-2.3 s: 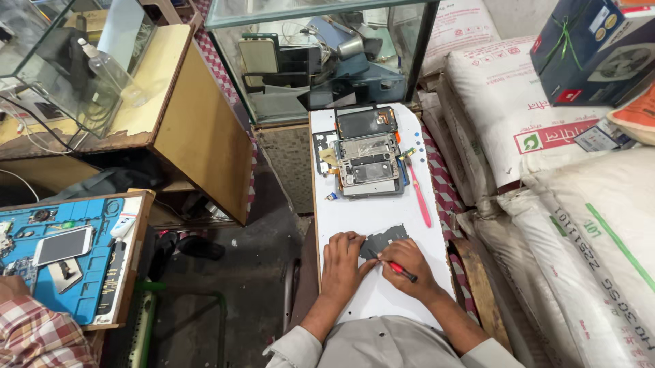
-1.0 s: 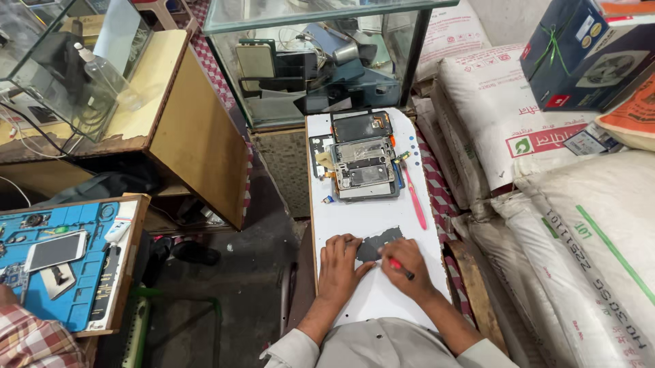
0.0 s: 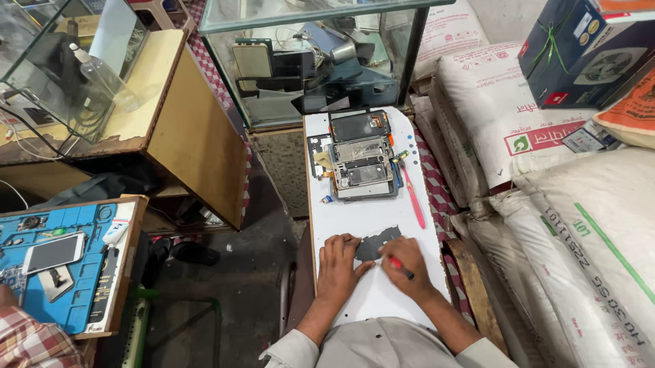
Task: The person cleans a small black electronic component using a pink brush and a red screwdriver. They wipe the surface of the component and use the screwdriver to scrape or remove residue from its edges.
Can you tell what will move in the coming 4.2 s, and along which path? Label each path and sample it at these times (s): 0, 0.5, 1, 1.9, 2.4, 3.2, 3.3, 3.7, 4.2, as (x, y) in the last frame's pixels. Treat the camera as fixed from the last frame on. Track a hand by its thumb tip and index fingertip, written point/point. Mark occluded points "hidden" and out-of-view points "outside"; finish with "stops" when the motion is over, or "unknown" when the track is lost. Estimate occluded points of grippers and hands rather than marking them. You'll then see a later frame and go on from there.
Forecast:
red and black screwdriver: (395, 264) (396, 264) (428, 265) (415, 284) (469, 269) (483, 265) stops
left hand: (371, 267)/(358, 240) (372, 267)/(359, 240) (372, 266)/(359, 240) (370, 273)/(370, 276) (290, 250)/(290, 258) (280, 261)/(277, 258) (280, 263)/(276, 256) (290, 261)/(285, 263) (277, 260)/(278, 263)
right hand: (384, 260)/(383, 255) (384, 260)/(385, 257) (408, 256)/(405, 253) (400, 285)/(399, 281) (451, 262)/(451, 259) (467, 256)/(463, 251) stops

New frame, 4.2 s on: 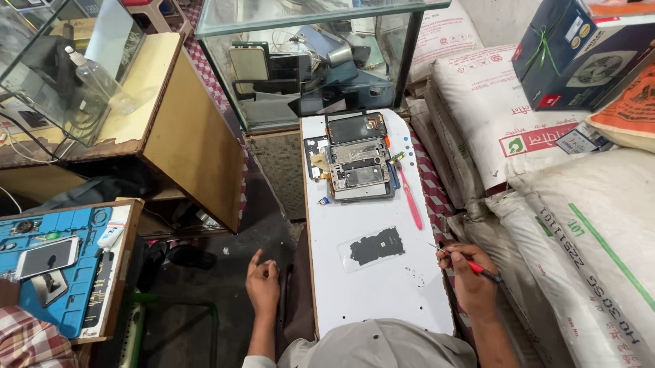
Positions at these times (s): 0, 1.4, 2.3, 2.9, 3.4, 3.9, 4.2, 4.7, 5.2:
red and black screwdriver: (472, 266) (452, 268) (392, 271) (394, 269) (396, 266) (397, 268) (400, 270) stops
left hand: (272, 262)/(272, 265) (295, 251)/(291, 266) (366, 270)/(362, 251) (366, 269)/(362, 253) (367, 269)/(363, 253) (366, 269)/(362, 253) (366, 270)/(362, 254) (367, 270)/(362, 254) (367, 274)/(359, 249)
right hand: (456, 255)/(451, 251) (432, 260)/(429, 252) (378, 266)/(379, 257) (380, 265)/(380, 258) (381, 264)/(382, 258) (381, 265)/(382, 259) (385, 264)/(385, 258) stops

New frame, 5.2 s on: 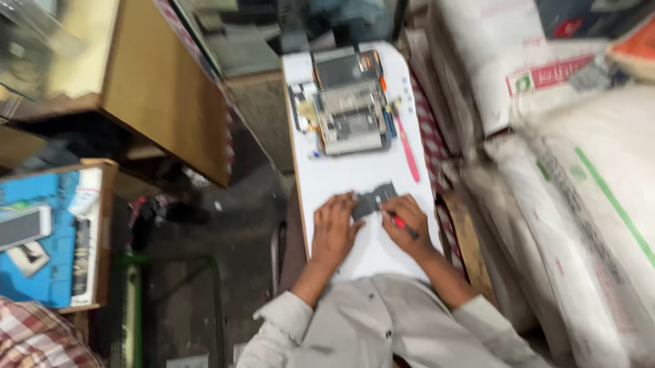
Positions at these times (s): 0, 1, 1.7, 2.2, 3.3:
red and black screwdriver: (399, 223) (414, 212) (410, 213) (410, 214) (414, 210)
left hand: (363, 224)/(354, 199) (330, 207)/(324, 192) (332, 209)/(328, 196) (332, 208)/(330, 196) (334, 209)/(333, 198)
right hand: (385, 215)/(385, 210) (396, 206)/(397, 202) (393, 208)/(393, 204) (393, 208)/(392, 204) (398, 204)/(394, 197)

